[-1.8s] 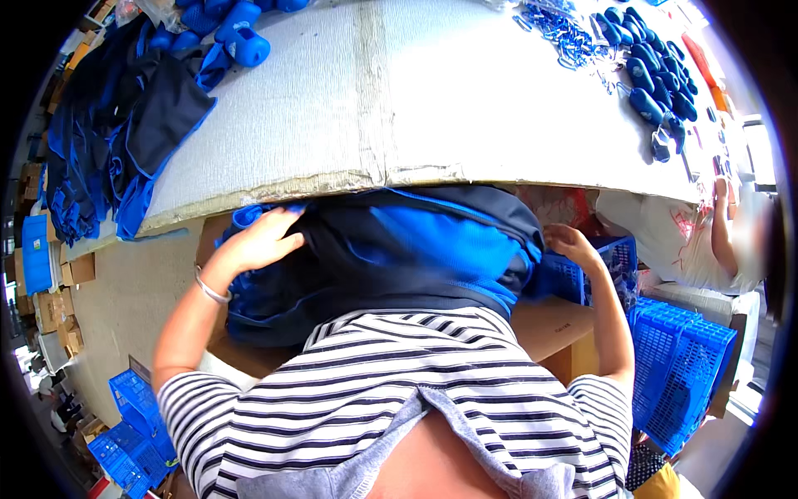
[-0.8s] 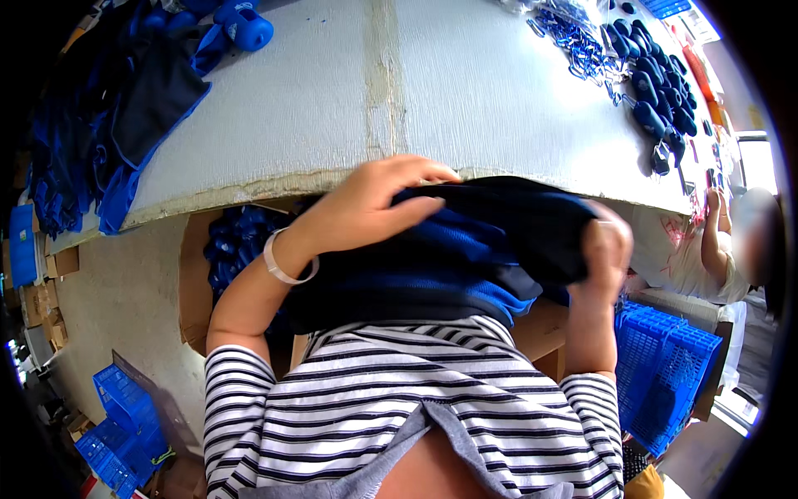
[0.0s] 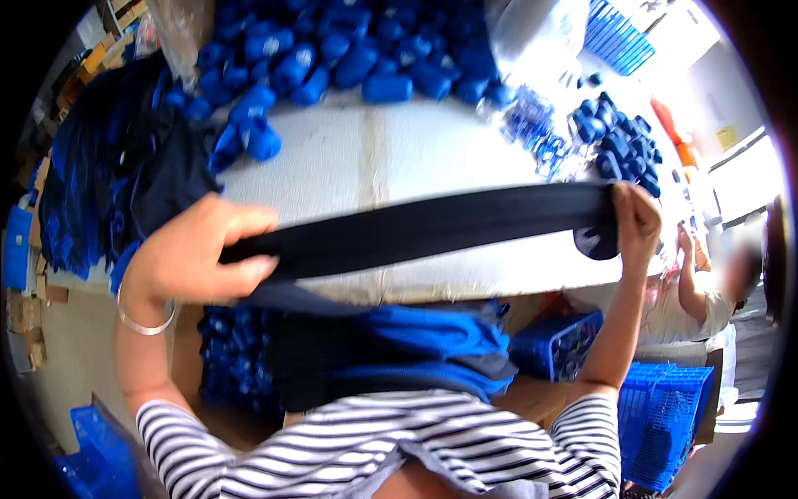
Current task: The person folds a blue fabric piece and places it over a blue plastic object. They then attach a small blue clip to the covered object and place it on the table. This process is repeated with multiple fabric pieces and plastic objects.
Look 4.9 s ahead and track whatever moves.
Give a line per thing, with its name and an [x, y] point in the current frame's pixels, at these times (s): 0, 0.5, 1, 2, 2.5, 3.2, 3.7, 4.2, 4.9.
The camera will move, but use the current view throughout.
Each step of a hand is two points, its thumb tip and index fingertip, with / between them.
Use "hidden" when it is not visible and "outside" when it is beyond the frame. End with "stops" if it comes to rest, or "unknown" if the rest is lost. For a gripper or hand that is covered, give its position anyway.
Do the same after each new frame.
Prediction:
blue and black fabric towel: [443, 225] [427, 243] [451, 240] [456, 236] [432, 144] [443, 227] [359, 336] [364, 234] [405, 227]
left hand: [263, 267]/[254, 254] [290, 285]/[278, 266] [207, 445]/[166, 350] [374, 255]/[360, 243] [265, 197]/[263, 181] [324, 288]/[318, 275] [123, 315]/[126, 318] [161, 215]/[149, 232] [348, 256]/[349, 272]
right hand: [616, 187]/[615, 190] [552, 202]/[550, 198] [527, 235]/[525, 226] [568, 202]/[564, 187] [630, 164]/[626, 152] [619, 205]/[621, 193] [624, 375]/[620, 363] [547, 211]/[541, 186] [488, 245]/[488, 242]

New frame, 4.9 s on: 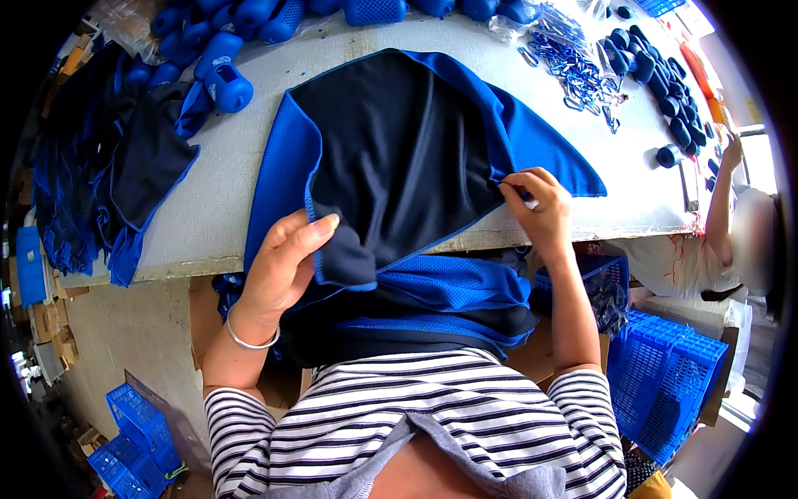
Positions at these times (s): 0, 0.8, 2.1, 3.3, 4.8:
blue and black fabric towel: [405, 168] [379, 188] [413, 145] [411, 179] [433, 143]
left hand: [331, 216]/[334, 234] [339, 114]/[373, 141] [267, 79]/[272, 74] [271, 195]/[261, 175] [435, 173]/[434, 144]
right hand: [509, 187]/[509, 183] [424, 223]/[445, 202] [573, 88]/[571, 78] [549, 178]/[563, 167] [455, 154]/[459, 143]

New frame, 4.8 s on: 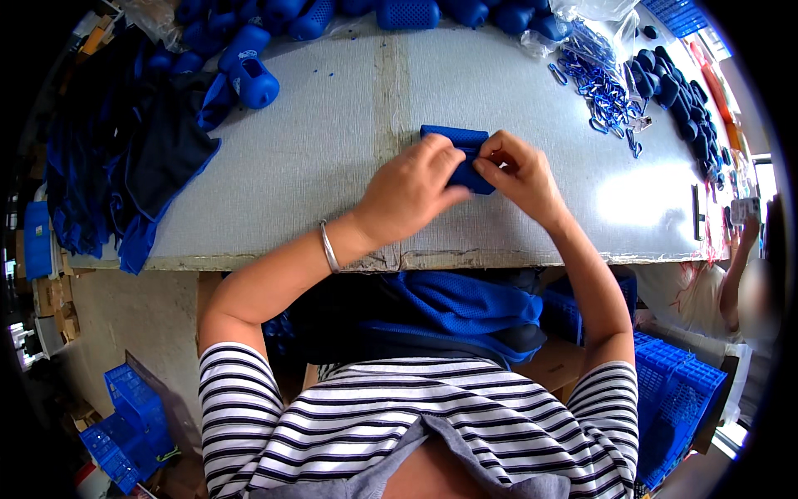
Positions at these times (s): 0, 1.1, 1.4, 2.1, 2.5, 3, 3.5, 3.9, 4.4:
blue and black fabric towel: [459, 158] [473, 181] [424, 199] [437, 170] [456, 167] [425, 166] [396, 152] hidden hidden
blue perforated silicone case: [254, 82] [249, 95] [325, 131] [422, 117] [433, 141] [420, 156] [395, 142] [393, 127] [458, 184]
left hand: [459, 189]/[460, 160] [244, 68]/[250, 62] [298, 122]/[301, 110] [390, 165]/[371, 159] [445, 209]/[443, 206] [407, 145]/[408, 123] [371, 144]/[365, 123] [358, 140]/[392, 93] [465, 195]/[449, 128]
right hand: [480, 171]/[484, 160] [461, 198]/[489, 178] [415, 217]/[424, 186] [429, 138]/[430, 149] [461, 129]/[433, 133] [441, 181]/[433, 154] [457, 141]/[453, 127] [542, 73]/[545, 69] [523, 136]/[519, 125]

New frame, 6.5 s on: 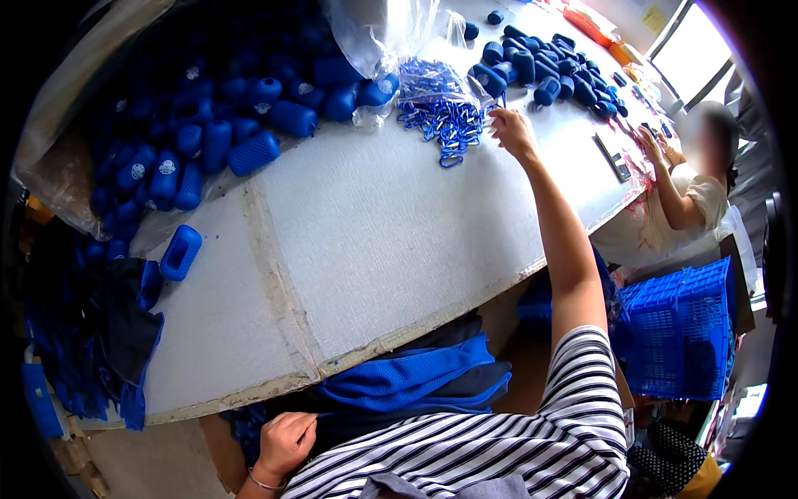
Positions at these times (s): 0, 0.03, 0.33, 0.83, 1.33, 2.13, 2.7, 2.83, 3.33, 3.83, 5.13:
blue and black fabric towel: [387, 397] [387, 397] [384, 393] [263, 411] [330, 334] [309, 294] [298, 313] [302, 300] [313, 320] [310, 321] [302, 343]
small metal thread snips: [498, 125] [498, 125] [515, 126] [526, 127] stops
left hand: [316, 423]/[315, 418] [315, 421]/[315, 416] [305, 420]/[308, 423] [134, 333]/[155, 324] [186, 388]/[185, 357] [182, 257]/[180, 270] [186, 316]/[182, 322] [179, 311]/[177, 313] [180, 353]/[179, 351] [176, 362]/[171, 361] [140, 378]/[139, 366]
right hand: [498, 124]/[494, 118] [503, 122]/[498, 114] [517, 135]/[518, 115] [431, 374]/[401, 369] [514, 251]/[506, 210] [348, 205]/[335, 185] [371, 170]/[358, 156] [375, 190]/[366, 182] [433, 172]/[423, 163] [445, 185]/[436, 182] [444, 196]/[450, 203]

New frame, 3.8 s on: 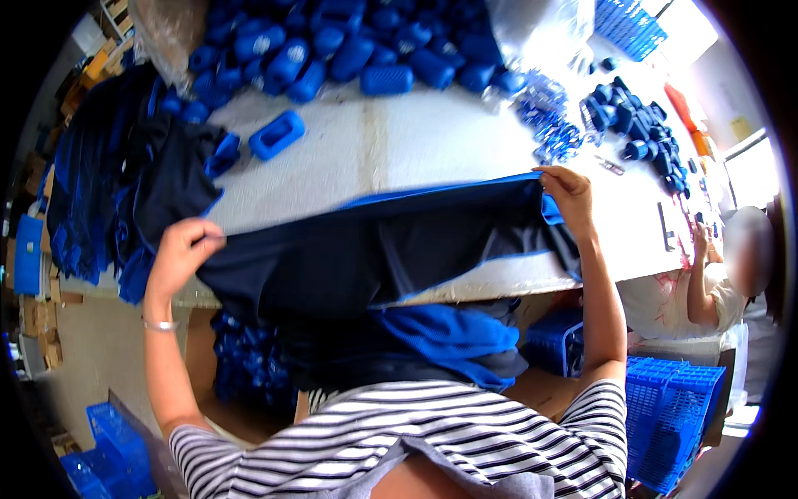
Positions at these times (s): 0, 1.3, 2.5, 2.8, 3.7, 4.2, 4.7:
blue and black fabric towel: [387, 247] [377, 263] [383, 241] [407, 268] [405, 245] [410, 242] [432, 206]
left hand: [219, 242]/[214, 240] [164, 249]/[167, 238] [159, 219]/[168, 218] [257, 179]/[264, 148] [307, 318]/[308, 269] [285, 240]/[276, 239] [329, 257]/[335, 257]
right hand: [542, 177]/[536, 172] [546, 184]/[547, 192] [652, 235]/[651, 222] [612, 198]/[607, 194] [519, 303]/[525, 262] [533, 227]/[538, 221] [540, 142]/[548, 135]

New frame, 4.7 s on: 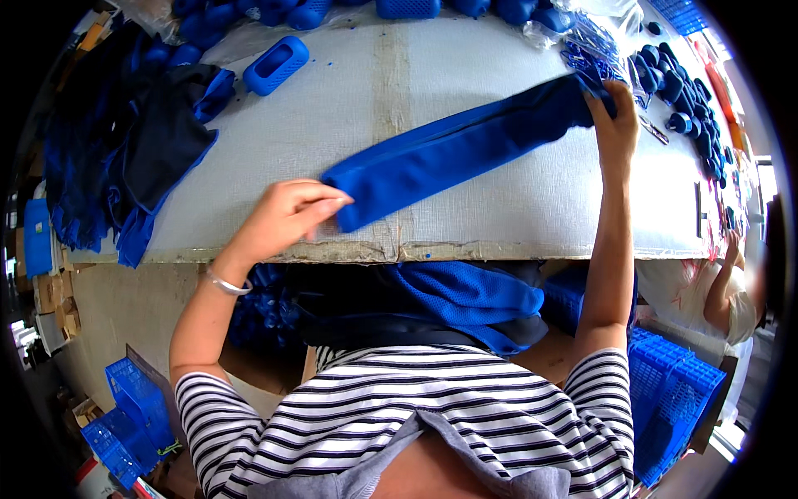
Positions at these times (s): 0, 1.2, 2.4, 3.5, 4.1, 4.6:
blue and black fabric towel: [461, 147] [468, 138] [466, 151] [463, 160] [423, 145] hidden
blue perforated silicone case: [276, 65] [276, 65] [316, 83] [433, 132] [414, 133] [379, 122]
left hand: [336, 205]/[345, 203] [474, 177]/[475, 141] [315, 90]/[301, 98] [447, 207]/[433, 213] [403, 124]/[394, 108] [349, 121]/[349, 96]
right hand: [590, 90]/[599, 84] [494, 153]/[495, 146] [461, 155]/[476, 143] [481, 118]/[445, 119] [431, 158]/[428, 129] [477, 148]/[473, 127]

